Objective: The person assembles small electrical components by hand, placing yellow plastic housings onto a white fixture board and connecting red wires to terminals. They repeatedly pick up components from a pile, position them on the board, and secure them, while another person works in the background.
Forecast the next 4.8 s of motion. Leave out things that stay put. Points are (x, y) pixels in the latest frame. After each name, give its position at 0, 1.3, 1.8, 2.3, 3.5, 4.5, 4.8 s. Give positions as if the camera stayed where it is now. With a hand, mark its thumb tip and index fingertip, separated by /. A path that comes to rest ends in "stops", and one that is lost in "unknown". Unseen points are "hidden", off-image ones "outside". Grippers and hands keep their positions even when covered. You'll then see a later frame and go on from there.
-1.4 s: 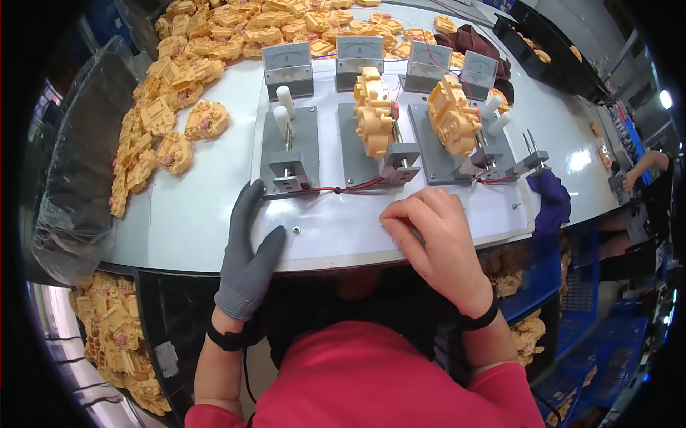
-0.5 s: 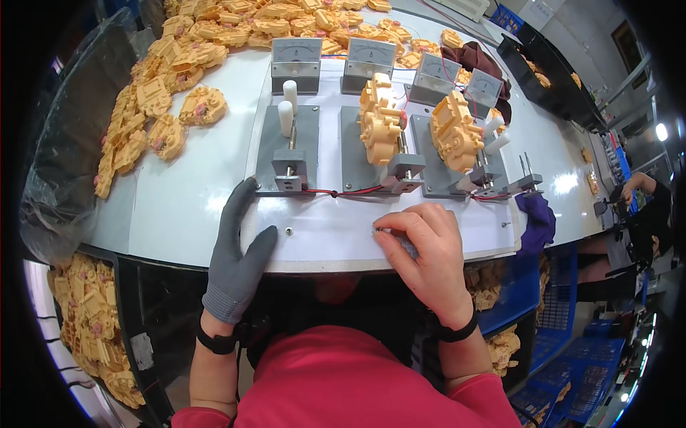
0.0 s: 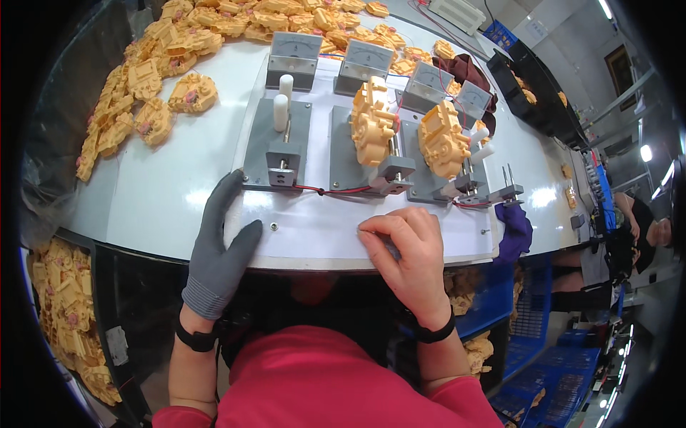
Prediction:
left hand: (253, 229)/(235, 174) (228, 212)/(219, 169) (225, 208)/(217, 166) (222, 202)/(215, 163) (228, 210)/(217, 166) (228, 210)/(220, 168) (227, 202)/(221, 161)
right hand: (365, 234)/(370, 229) (355, 232)/(364, 230) (346, 231)/(360, 230) (352, 230)/(363, 230) (354, 230)/(365, 230) (350, 229)/(363, 231) (350, 225)/(362, 227)

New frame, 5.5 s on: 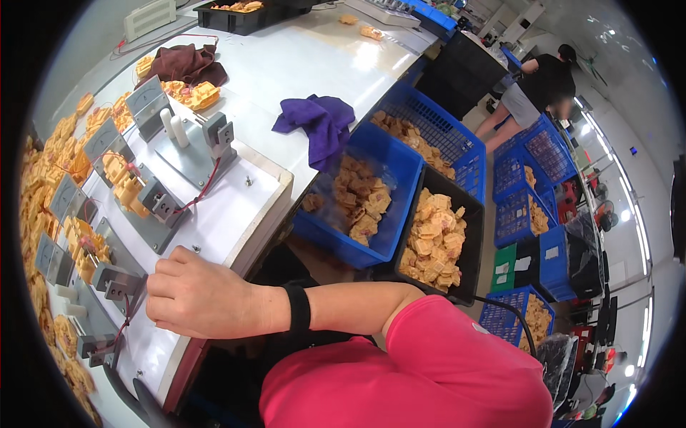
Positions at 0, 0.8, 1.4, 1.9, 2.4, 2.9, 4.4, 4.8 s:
left hand: (135, 379)/(110, 361) (135, 380)/(109, 360) (134, 379)/(110, 359) (134, 380)/(110, 360) (136, 382)/(109, 360) (156, 380)/(119, 362) (155, 375)/(117, 357) unknown

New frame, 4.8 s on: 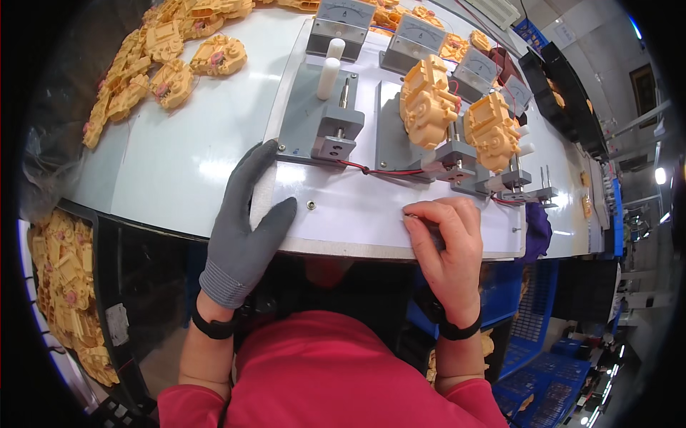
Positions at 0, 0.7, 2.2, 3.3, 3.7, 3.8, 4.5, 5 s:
yellow plastic gearbox housing: (428, 103) (428, 103) (407, 118) (430, 304) (464, 321) (461, 323) hidden hidden
right hand: (408, 221)/(413, 212) (402, 222)/(411, 217) (412, 197)/(436, 169) (408, 336)/(433, 280) (465, 320)/(460, 320) (466, 318)/(460, 321) (523, 266)/(527, 256) (467, 232)/(473, 224)

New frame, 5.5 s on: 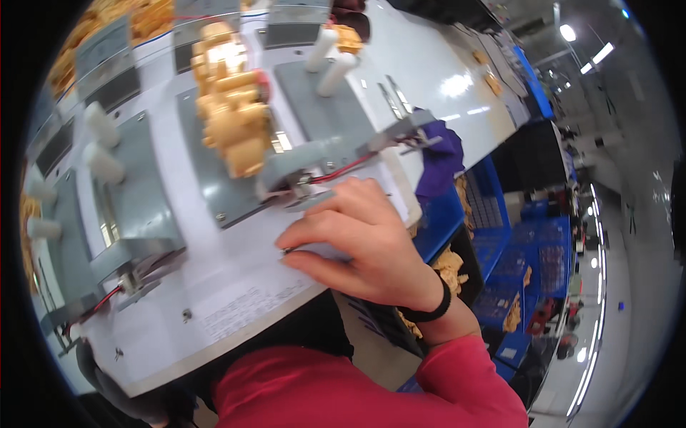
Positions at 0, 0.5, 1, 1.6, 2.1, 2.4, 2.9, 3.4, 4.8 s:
left hand: (126, 370)/(91, 359) (128, 372)/(92, 364) (97, 370)/(82, 335) (108, 380)/(87, 336) (94, 368)/(82, 332) (101, 367)/(84, 334) (102, 369)/(84, 331) (96, 350)/(85, 320) (94, 340)/(84, 308)
right hand: (298, 257)/(297, 242) (301, 258)/(299, 245) (299, 255)/(300, 249) (296, 251)/(296, 246) (296, 257)/(303, 245) (295, 252)/(298, 243) (290, 246)/(301, 239) (292, 240)/(298, 233) (300, 236)/(311, 209)

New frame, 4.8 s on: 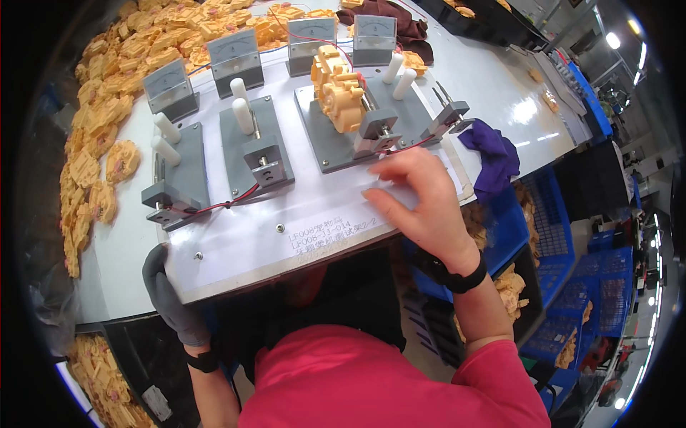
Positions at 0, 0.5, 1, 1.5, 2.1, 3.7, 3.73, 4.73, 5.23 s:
yellow plastic gearbox housing: (338, 89) (338, 89) (399, 54) (511, 270) hidden hidden hidden hidden hidden
yellow plastic gearbox housing: (102, 201) (102, 201) (102, 201) (102, 201) (113, 201) (107, 192) (109, 188) (156, 155) (155, 152)
left hand: (159, 275)/(159, 248) (263, 110)/(335, 41) (352, 69)/(408, 38) (111, 138)/(105, 97) (127, 209)/(108, 181) (90, 190)/(107, 172) (91, 187)/(106, 169) (149, 158)/(160, 122) (177, 260)/(168, 232)
right hand: (370, 193)/(380, 172) (359, 169)/(373, 127) (372, 175)/(422, 119) (508, 279)/(516, 271) (509, 218)/(509, 205) (194, 250)/(178, 223) (193, 251)/(177, 224) (183, 254)/(168, 217) (208, 261)/(204, 251)

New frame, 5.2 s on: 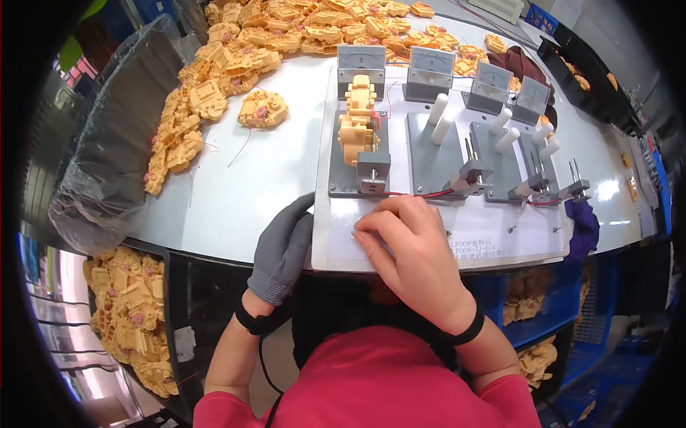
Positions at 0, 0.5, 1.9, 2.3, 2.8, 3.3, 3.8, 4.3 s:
yellow plastic gearbox housing: (263, 109) (275, 104) (314, 40) (342, 55) (363, 61) (425, 67) (443, 149) (457, 128)
left hand: (311, 224)/(310, 194) (282, 109)/(268, 71) (310, 86)/(315, 40) (336, 81)/(335, 33) (355, 83)/(356, 38) (401, 64)/(432, 53) (416, 127)/(474, 129) (209, 122)/(197, 86)
right hand: (364, 237)/(368, 227) (370, 233)/(374, 225) (457, 196)/(467, 175) (455, 197)/(463, 175) (456, 199)/(464, 178) (456, 206)/(462, 199) (448, 211)/(459, 198) (464, 207)/(493, 179)

